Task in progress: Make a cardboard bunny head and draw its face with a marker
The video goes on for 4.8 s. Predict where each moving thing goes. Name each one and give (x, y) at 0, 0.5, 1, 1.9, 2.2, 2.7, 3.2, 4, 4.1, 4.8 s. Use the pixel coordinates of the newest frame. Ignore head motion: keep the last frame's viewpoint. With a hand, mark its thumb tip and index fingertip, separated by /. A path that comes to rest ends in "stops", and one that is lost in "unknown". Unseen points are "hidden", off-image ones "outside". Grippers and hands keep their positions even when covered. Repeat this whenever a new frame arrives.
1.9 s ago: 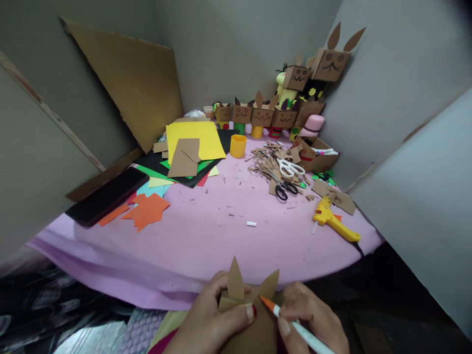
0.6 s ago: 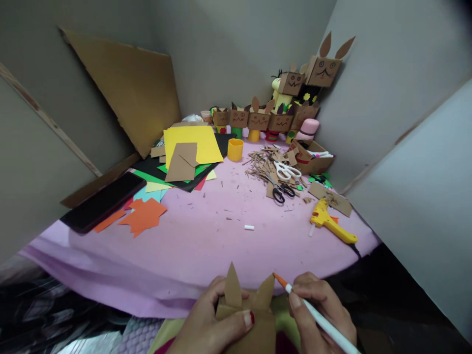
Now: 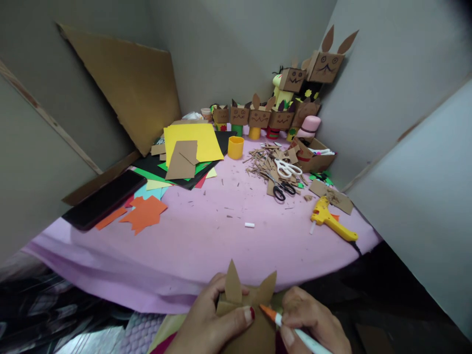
white marker with orange tip: (301, 335) (302, 336) (307, 333) (323, 320) (330, 316) (321, 328) (313, 335) (319, 326) (320, 325) (331, 316)
right hand: (287, 316)/(285, 332) (286, 318)/(284, 336) (285, 314)/(285, 332) (292, 297)/(293, 310) (297, 289)/(295, 300) (299, 307)/(299, 322) (292, 317)/(293, 333) (290, 307)/(294, 322) (291, 304)/(294, 319) (293, 289)/(295, 299)

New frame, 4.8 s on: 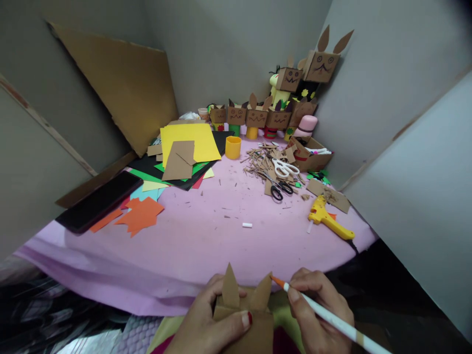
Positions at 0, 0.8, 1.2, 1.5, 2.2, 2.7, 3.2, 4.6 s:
white marker with orange tip: (327, 316) (312, 335) (311, 334) (317, 331) (330, 321) (335, 316) (314, 330) (299, 335)
right hand: (289, 289)/(291, 299) (293, 320)/(296, 339) (288, 316)/(292, 333) (290, 314)/(291, 328) (293, 297)/(294, 310) (291, 289)/(293, 298) (294, 310)/(295, 325) (278, 319)/(280, 336)

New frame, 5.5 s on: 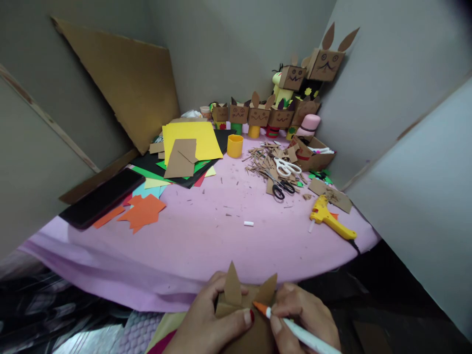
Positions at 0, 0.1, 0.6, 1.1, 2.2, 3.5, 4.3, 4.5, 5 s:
white marker with orange tip: (298, 330) (298, 330) (301, 325) (311, 320) (302, 331) (303, 329) (314, 324) (316, 323) (323, 318)
right hand: (275, 312)/(277, 328) (276, 312)/(279, 329) (281, 305)/(281, 320) (284, 299)/(284, 313) (286, 312)/(286, 332) (284, 311)/(284, 328) (286, 303)/(286, 315) (287, 301)/(288, 314) (290, 294)/(290, 305)

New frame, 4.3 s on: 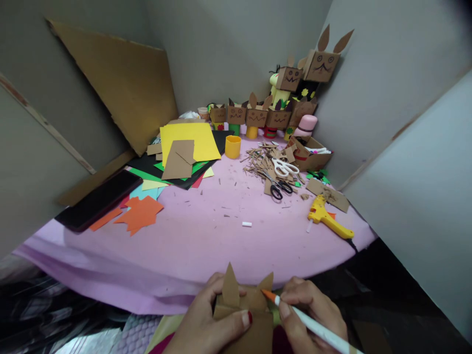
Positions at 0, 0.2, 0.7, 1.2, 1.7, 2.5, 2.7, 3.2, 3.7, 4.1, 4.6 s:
white marker with orange tip: (311, 324) (313, 322) (320, 317) (328, 316) (304, 331) (303, 333) (305, 330) (312, 328) (307, 334) (315, 329) (324, 322)
right hand: (283, 303)/(283, 315) (285, 301)/(286, 314) (287, 294)/(287, 305) (295, 291)/(295, 297) (289, 313)/(290, 333) (282, 313)/(283, 332) (286, 309)/(286, 327) (293, 309)/(293, 325) (289, 315)/(292, 335) (289, 311)/(291, 326) (294, 298)/(294, 311)

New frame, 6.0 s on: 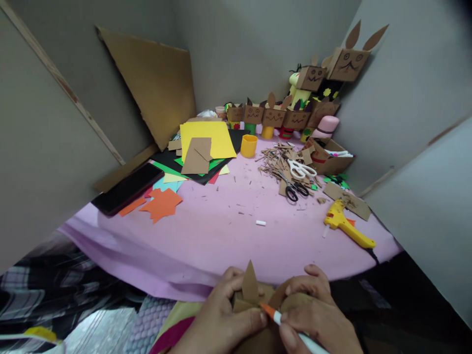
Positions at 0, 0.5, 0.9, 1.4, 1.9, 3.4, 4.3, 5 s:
cardboard bunny head with blank face: (258, 332) (258, 336) (258, 335) (258, 334) (257, 333) (254, 309) stops
white marker with orange tip: (296, 332) (294, 334) (295, 332) (301, 330) (303, 322) (307, 308) (295, 330) (301, 323)
right hand: (285, 315)/(288, 336) (281, 316)/(282, 333) (279, 313)/(282, 332) (282, 306)/(283, 327) (280, 294)/(280, 316) (279, 283)/(278, 299) (280, 308)/(284, 331) (276, 297)/(277, 320)

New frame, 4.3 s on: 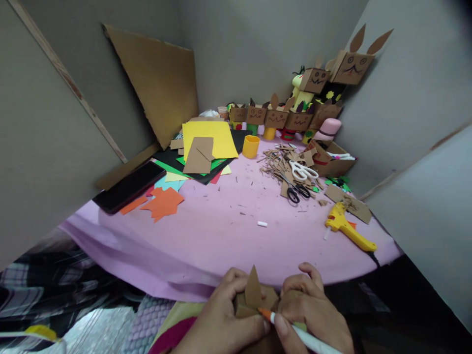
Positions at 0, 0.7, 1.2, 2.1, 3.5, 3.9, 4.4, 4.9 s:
cardboard bunny head with blank face: (258, 317) (256, 313) (255, 313) (256, 314) (259, 333) stops
white marker with orange tip: (299, 333) (306, 326) (313, 319) (312, 310) (309, 324) (310, 322) (306, 313) (297, 299)
left hand: (270, 324)/(272, 301) (271, 325)/(273, 298) (273, 321)/(272, 297) (272, 327)/(276, 295) (263, 314)/(265, 280) (263, 315)/(266, 281) (263, 316)/(269, 281) (261, 320)/(271, 281)
right hand: (284, 311)/(288, 334) (280, 299)/(282, 322) (275, 288)/(277, 307) (276, 279)/(276, 295) (274, 300)/(275, 320) (274, 296)/(274, 318) (272, 289)/(272, 307) (267, 275)/(267, 293)

